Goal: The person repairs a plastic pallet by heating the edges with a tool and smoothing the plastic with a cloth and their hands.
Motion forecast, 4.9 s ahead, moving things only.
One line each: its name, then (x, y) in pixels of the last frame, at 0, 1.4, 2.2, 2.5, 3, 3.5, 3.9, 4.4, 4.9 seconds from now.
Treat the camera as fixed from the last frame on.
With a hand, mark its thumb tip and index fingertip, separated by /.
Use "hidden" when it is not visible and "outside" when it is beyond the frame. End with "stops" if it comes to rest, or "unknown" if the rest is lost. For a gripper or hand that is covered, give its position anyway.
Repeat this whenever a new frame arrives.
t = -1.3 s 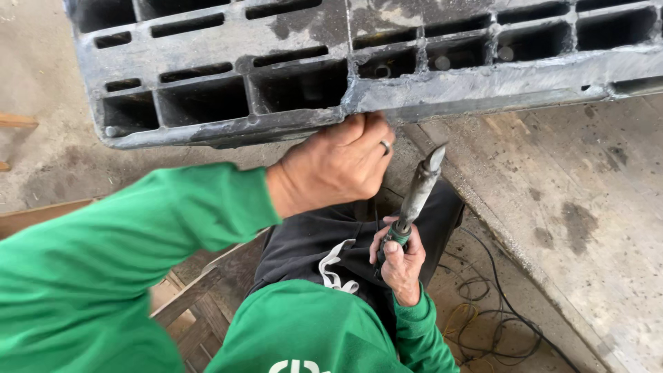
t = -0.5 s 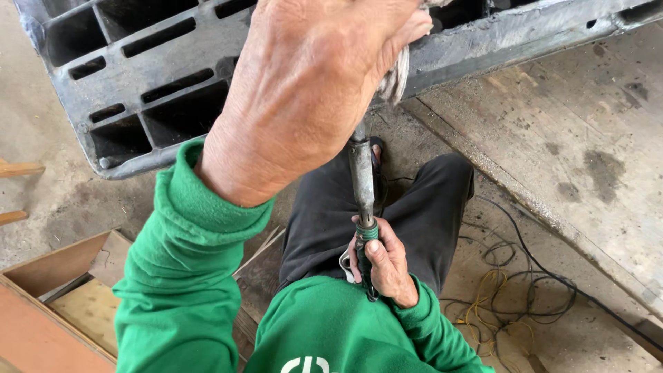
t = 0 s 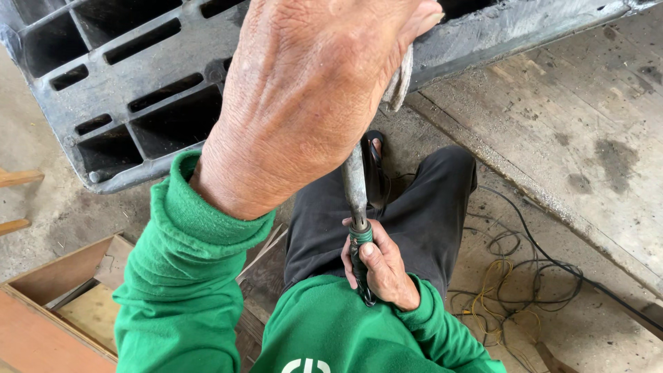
soldering iron with green handle: (358, 210) (347, 223) (374, 199) (386, 173) (383, 169) (384, 170) (386, 170) (395, 169) (394, 170)
small crumpled gray cloth: (399, 75) (399, 85) (395, 100) (407, 96) outside outside outside outside outside
left hand: (403, 33)/(404, 29) (416, 50)/(398, 25) (420, 54)/(398, 35) (434, 50)/(416, 26) (444, 53)/(443, 2) (435, 63)/outside (433, 66)/outside (427, 63)/outside (428, 52)/outside
right hand: (367, 246)/(346, 223) (357, 260)/(328, 245) (375, 233)/(381, 208) (392, 193)/(402, 168) (382, 187)/(392, 161) (382, 190)/(388, 163) (385, 191)/(389, 165) (395, 193)/(400, 166) (394, 194)/(398, 168)

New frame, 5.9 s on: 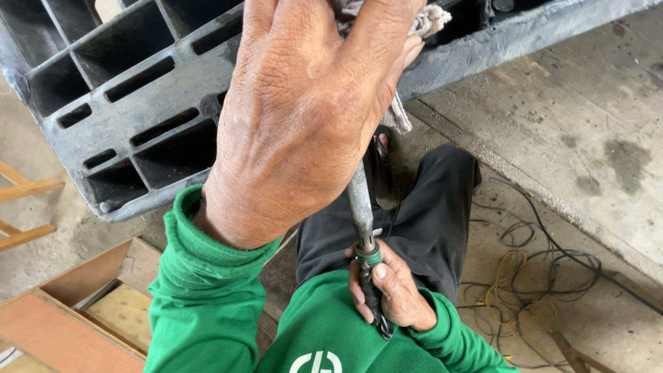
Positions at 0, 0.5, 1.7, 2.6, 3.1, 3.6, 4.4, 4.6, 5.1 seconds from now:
soldering iron with green handle: (364, 226) (359, 231) (356, 235) (388, 244) (410, 235) (418, 230) (415, 219) stops
small crumpled gray cloth: (409, 26) (409, 42) (388, 122) (320, 167) hidden hidden (288, 177) stops
left hand: (373, 72)/(397, 4) (368, 72)/(400, 4) (366, 79)/(384, 51) (341, 182)/(350, 180) (363, 143)/(353, 116) (319, 166)/(309, 150) (268, 172)/(270, 164) (271, 174)/(274, 162) (270, 170)/(279, 161)
right hand: (380, 264)/(349, 252) (368, 269)/(342, 255) (369, 272)/(337, 266) (389, 283)/(367, 269) (407, 282)/(388, 263) (414, 274)/(396, 253) (401, 266)/(406, 244) stops

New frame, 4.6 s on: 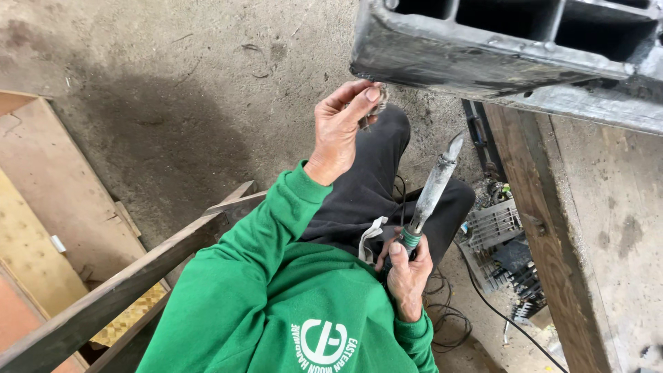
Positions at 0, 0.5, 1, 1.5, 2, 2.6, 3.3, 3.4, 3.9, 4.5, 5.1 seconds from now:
soldering iron with green handle: (424, 209) (426, 211) (414, 189) (424, 178) (449, 166) (421, 214) (405, 217) (405, 219) (397, 223) (409, 231) (420, 242)
small crumpled gray cloth: (374, 104) (381, 102) (350, 125) (353, 140) (343, 130) (355, 70) (374, 49) (373, 50) (365, 61) (351, 117) (397, 164)
left hand: (371, 93)/(376, 87) (383, 87)/(387, 88) (345, 113)/(352, 102) (352, 125)/(361, 119) (340, 113)/(349, 107) (347, 43)/(365, 36) (370, 14)/(384, 34) (364, 12)/(385, 31) (372, 29)/(379, 37) (351, 130)/(346, 98) (395, 177)/(400, 142)
right hand: (395, 243)/(398, 231) (397, 246)/(402, 232) (412, 233)/(434, 210) (434, 222)/(453, 187) (464, 202)/(480, 165) (407, 254)/(414, 228) (395, 251)/(399, 232) (395, 253)/(400, 233) (388, 253)/(394, 231) (392, 261)/(401, 236) (399, 274)/(407, 245)

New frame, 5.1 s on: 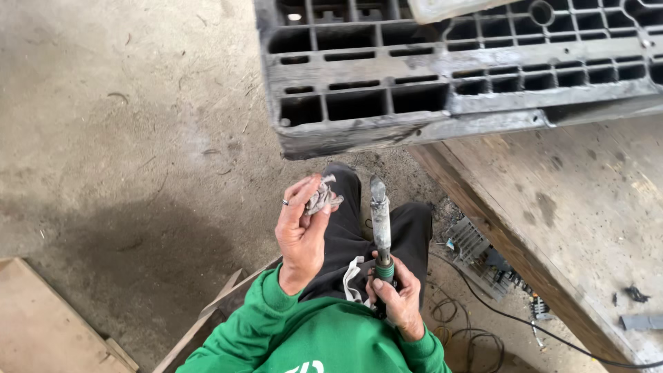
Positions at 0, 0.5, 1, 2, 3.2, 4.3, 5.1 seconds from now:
soldering iron with green handle: (382, 247) (462, 236) (632, 277) outside outside outside outside
small crumpled gray cloth: (322, 196) (411, 217) (574, 260) hidden hidden outside outside
left hand: (327, 206)/(316, 181) (452, 230)/(473, 221) outside outside outside outside outside
right hand: (376, 280)/(375, 253) (477, 274)/(471, 242) outside outside outside outside outside

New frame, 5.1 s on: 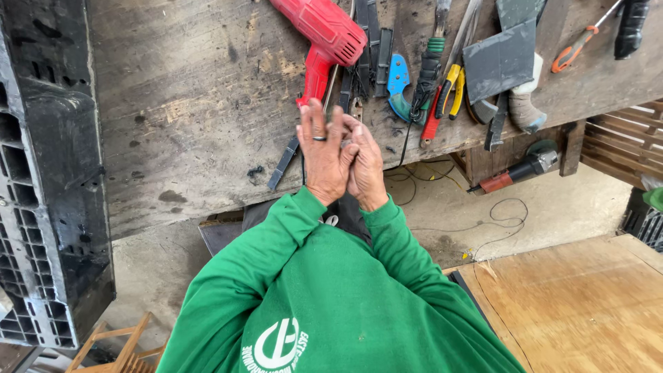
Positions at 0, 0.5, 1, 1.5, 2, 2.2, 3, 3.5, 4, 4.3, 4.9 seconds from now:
small crumpled gray cloth: (359, 136) (371, 125) stops
left hand: (359, 145)/(337, 106) (346, 128)/(335, 101) (292, 145)/(283, 131) (197, 243)/(181, 235) (75, 322)/(53, 324) (90, 313)/(67, 311) (71, 297)/(53, 290) (71, 287)/(67, 287) (78, 293)/(74, 297) (88, 304)/(80, 305) (143, 323)/(125, 316)
right hand: (361, 128)/(342, 118) (377, 127)/(380, 117) (288, 142)/(287, 140) (269, 188)/(266, 182) (189, 229)/(187, 223) (99, 291)/(93, 287) (52, 296)/(31, 298) (67, 291)/(48, 288) (83, 293)/(62, 290) (95, 318)/(71, 323) (218, 294)/(221, 280)

